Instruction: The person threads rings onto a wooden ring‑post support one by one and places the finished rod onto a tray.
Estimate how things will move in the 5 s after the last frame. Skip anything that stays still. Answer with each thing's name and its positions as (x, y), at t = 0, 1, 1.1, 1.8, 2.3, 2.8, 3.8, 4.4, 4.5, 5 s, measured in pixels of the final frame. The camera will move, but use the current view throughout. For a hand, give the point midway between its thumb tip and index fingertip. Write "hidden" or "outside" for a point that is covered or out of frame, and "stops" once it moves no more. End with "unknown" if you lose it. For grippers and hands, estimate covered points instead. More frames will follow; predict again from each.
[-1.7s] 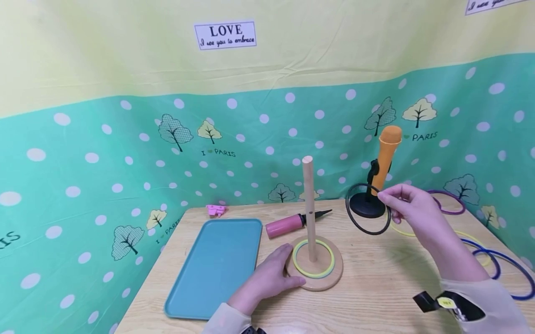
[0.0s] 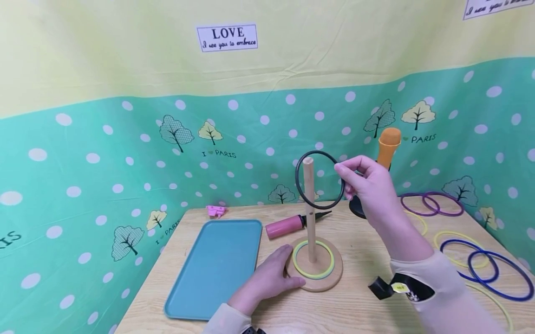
black plastic ring: (319, 180) (311, 199) (311, 202) (314, 219) (314, 230) (313, 244) (313, 255) stops
right hand: (334, 168) (325, 188) (325, 191) (327, 208) (324, 217) (321, 231) (320, 244) stops

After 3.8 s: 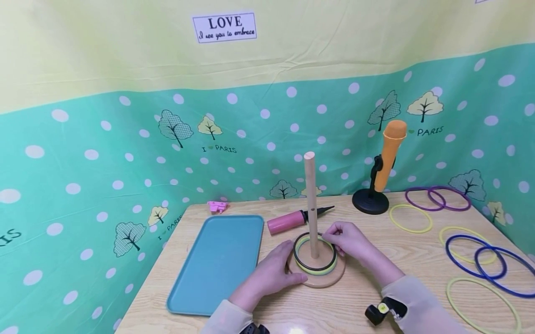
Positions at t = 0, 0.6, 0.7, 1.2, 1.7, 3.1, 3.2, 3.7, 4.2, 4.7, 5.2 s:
right hand: (322, 240) (323, 241) (323, 241) (324, 242) (323, 242) (373, 231) (380, 232) (421, 239) (456, 255) (465, 274) (464, 274)

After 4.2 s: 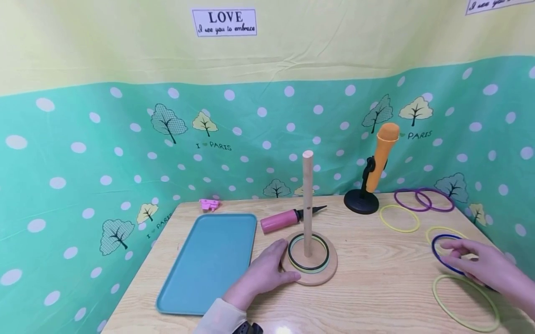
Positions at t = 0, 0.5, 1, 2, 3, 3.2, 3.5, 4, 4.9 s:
pale green plastic ring: (466, 302) (466, 302) (464, 299) (428, 273) (416, 254) (410, 243) (402, 229) (389, 206) (366, 174)
right hand: (443, 253) (451, 271) (449, 271) (436, 261) (431, 238) (425, 232) (419, 219) (411, 198) (394, 168)

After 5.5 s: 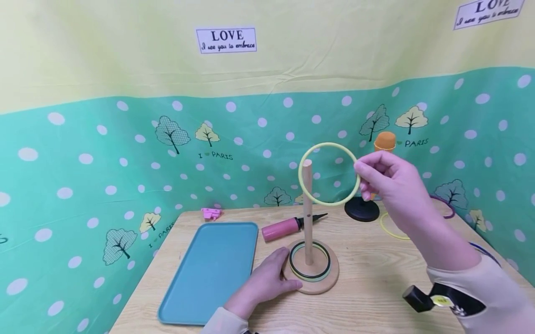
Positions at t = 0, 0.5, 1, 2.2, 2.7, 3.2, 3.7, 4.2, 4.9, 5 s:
pale green plastic ring: (329, 173) (309, 176) (303, 191) (310, 225) (311, 236) (310, 247) (310, 253) stops
right hand: (355, 167) (332, 170) (323, 186) (327, 218) (327, 228) (323, 238) (322, 244) stops

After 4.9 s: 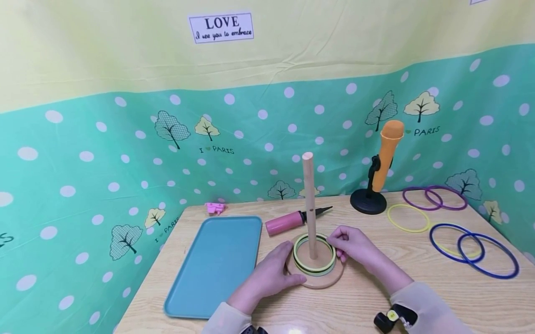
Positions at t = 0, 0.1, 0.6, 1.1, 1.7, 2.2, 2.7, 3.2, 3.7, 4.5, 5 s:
right hand: (326, 243) (326, 243) (327, 242) (336, 231) (363, 215) (383, 213) (395, 217) (395, 223) (395, 226) (396, 228) (402, 217)

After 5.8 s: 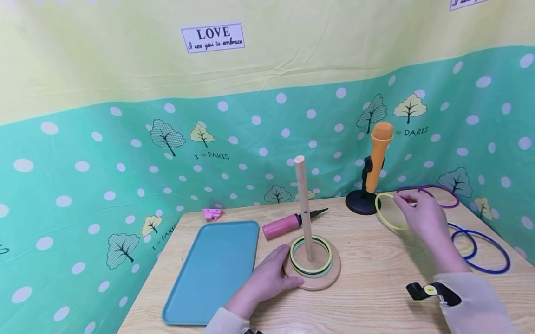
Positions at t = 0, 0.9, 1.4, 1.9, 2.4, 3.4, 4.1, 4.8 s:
yellow plastic ring: (395, 212) (366, 196) (358, 184) (337, 172) (312, 172) (306, 196) (310, 215) (310, 231)
right hand: (396, 196) (385, 182) (382, 170) (359, 157) (332, 158) (323, 183) (325, 203) (321, 217)

